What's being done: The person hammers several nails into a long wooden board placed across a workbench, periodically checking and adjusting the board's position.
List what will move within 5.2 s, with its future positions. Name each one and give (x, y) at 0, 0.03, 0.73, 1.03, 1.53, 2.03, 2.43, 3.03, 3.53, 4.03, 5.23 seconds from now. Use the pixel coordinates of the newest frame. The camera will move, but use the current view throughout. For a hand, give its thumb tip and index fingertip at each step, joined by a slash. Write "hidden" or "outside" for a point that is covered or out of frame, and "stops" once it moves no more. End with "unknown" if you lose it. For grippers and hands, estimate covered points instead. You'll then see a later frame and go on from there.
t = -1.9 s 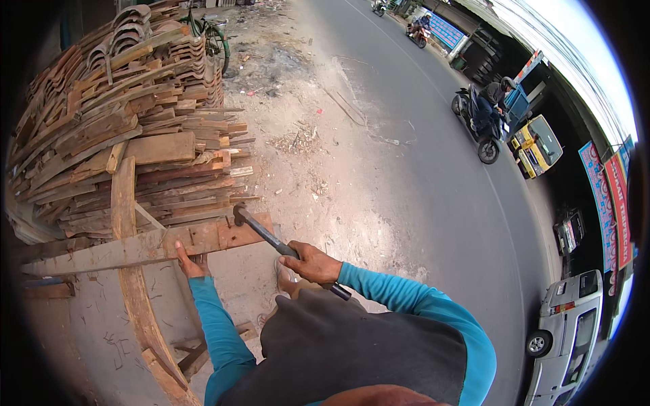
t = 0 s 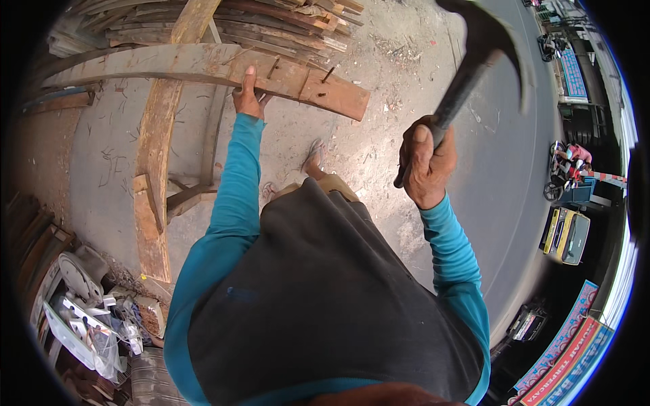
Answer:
black-handled claw hammer: (457, 93) (403, 91) (374, 123) (548, 122) (542, 86) (536, 97) (396, 115) (322, 147) (366, 137) (362, 130) (369, 132)
left hand: (251, 71)/(250, 72) (248, 72)/(248, 73) (247, 65)/(245, 67) (243, 75)/(241, 76) (245, 76)/(241, 80) (245, 75)/(238, 79) (246, 63)/(241, 66) (249, 70)/(243, 66) (252, 75)/(248, 76) (251, 74)/(243, 78) (244, 67)/(241, 71)
right hand: (411, 128)/(409, 131) (389, 127)/(392, 134) (374, 139)/(384, 152) (563, 127)/(531, 87) (525, 84)/(492, 76) (531, 110)/(487, 92) (388, 127)/(393, 143) (333, 167)/(346, 164) (362, 155)/(371, 166) (353, 148)/(363, 154) (362, 149)/(366, 158)

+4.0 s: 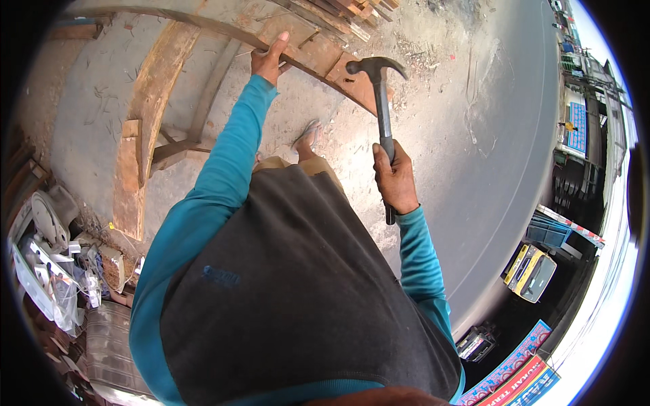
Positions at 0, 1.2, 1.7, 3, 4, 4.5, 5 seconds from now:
black-handled claw hammer: (385, 130) (391, 135) (380, 134) (364, 121) (392, 138) (428, 119) (511, 193)
long weathered wooden board with nails: (236, 17) (231, 15) (231, 11) (218, 16) (230, 17) stops
left hand: (286, 38)/(273, 40) (281, 29)/(273, 33) (281, 30)/(275, 35) (256, 27)/(259, 31) (273, 36)/(270, 40) stops
right hand: (371, 146)/(378, 153) (380, 149)/(380, 158) (367, 142)/(366, 158) (357, 140)/(356, 140) (385, 140)/(383, 152) (407, 139)/(401, 146) (472, 180)/(459, 168)

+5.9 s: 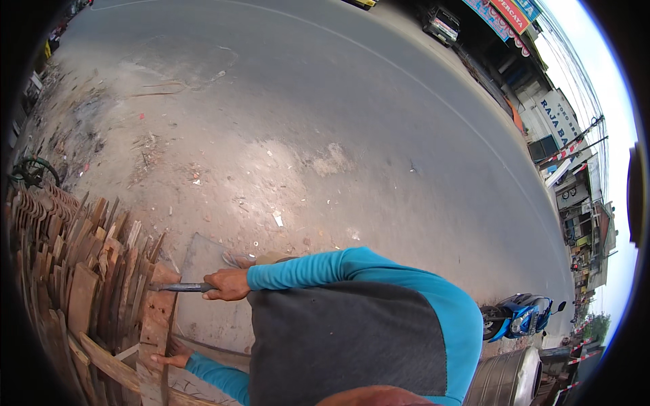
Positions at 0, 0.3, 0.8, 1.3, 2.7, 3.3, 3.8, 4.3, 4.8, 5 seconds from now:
black-handled claw hammer: (193, 287) (186, 286) (158, 274) (162, 267) (170, 258) (197, 292) (202, 294) (202, 302) (142, 259) (134, 276)
long weathered wooden board with nails: (153, 365) (150, 377) (153, 381) (154, 382) (152, 379) stops
left hand: (150, 357)/(153, 345) (152, 357)/(153, 348) (156, 355)/(155, 344) (155, 354)/(155, 345) (152, 352)/(154, 341) (152, 351)/(153, 340) (153, 349)/(154, 339) (152, 351)/(154, 340) (153, 353)/(155, 339) (163, 370)/(170, 353)
right hand: (204, 297)/(214, 290) (199, 297)/(214, 290) (181, 296)/(195, 291) (183, 285)/(200, 286) (182, 290)/(181, 283) (204, 298)/(224, 296) (211, 303)/(228, 301) (206, 303)/(223, 299) (137, 254)/(151, 269) (126, 270)/(141, 282)

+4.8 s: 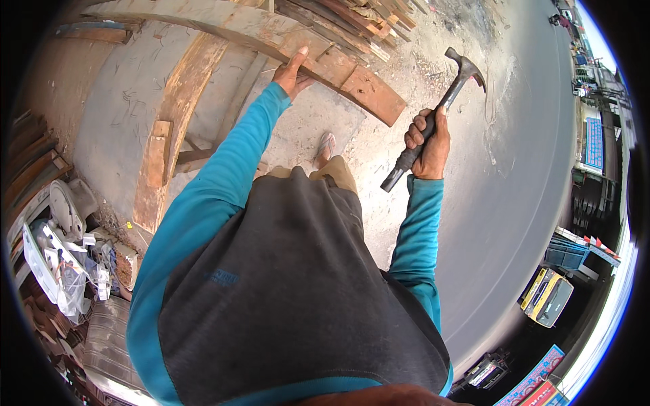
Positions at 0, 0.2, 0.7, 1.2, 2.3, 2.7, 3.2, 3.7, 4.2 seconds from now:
black-handled claw hammer: (439, 112) (420, 88) (419, 68) (463, 0) (367, 31) outside (360, 1) outside outside
long weathered wooden board with nails: (259, 28) (264, 30) (265, 36) (266, 44) (247, 34) (247, 31) (246, 30) (248, 30) (224, 26)
left hand: (304, 50)/(304, 54) (279, 52)/(282, 64) (253, 27)/(249, 38) (245, 34)/(246, 45) (244, 34)/(249, 45) (253, 34)/(248, 44) (255, 31)/(244, 47) (258, 27)/(242, 51) (263, 29)/(237, 47)
right hand: (446, 109)/(424, 114) (428, 82)/(411, 92) (419, 65)/(410, 77) outside/(438, 3) (405, 18)/(394, 23) outside outside outside (189, 1)/(212, 8)

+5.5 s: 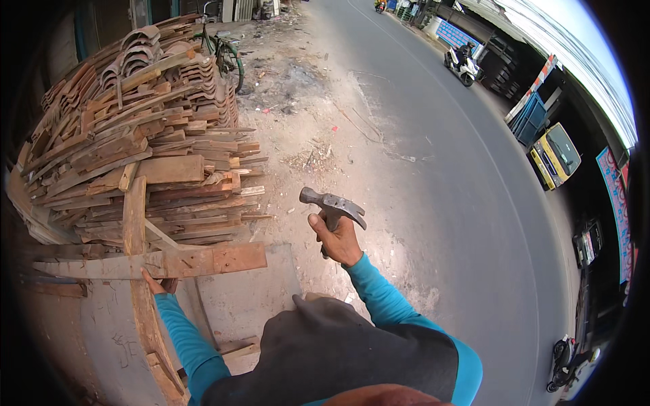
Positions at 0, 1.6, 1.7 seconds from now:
black-handled claw hammer: (331, 218) (551, 220) (554, 213)
left hand: (139, 268)/(156, 267) (300, 240)/(299, 248) (301, 239)/(300, 247)
right hand: (311, 218)/(315, 224) (535, 239)/(554, 209) (534, 227)/(551, 206)

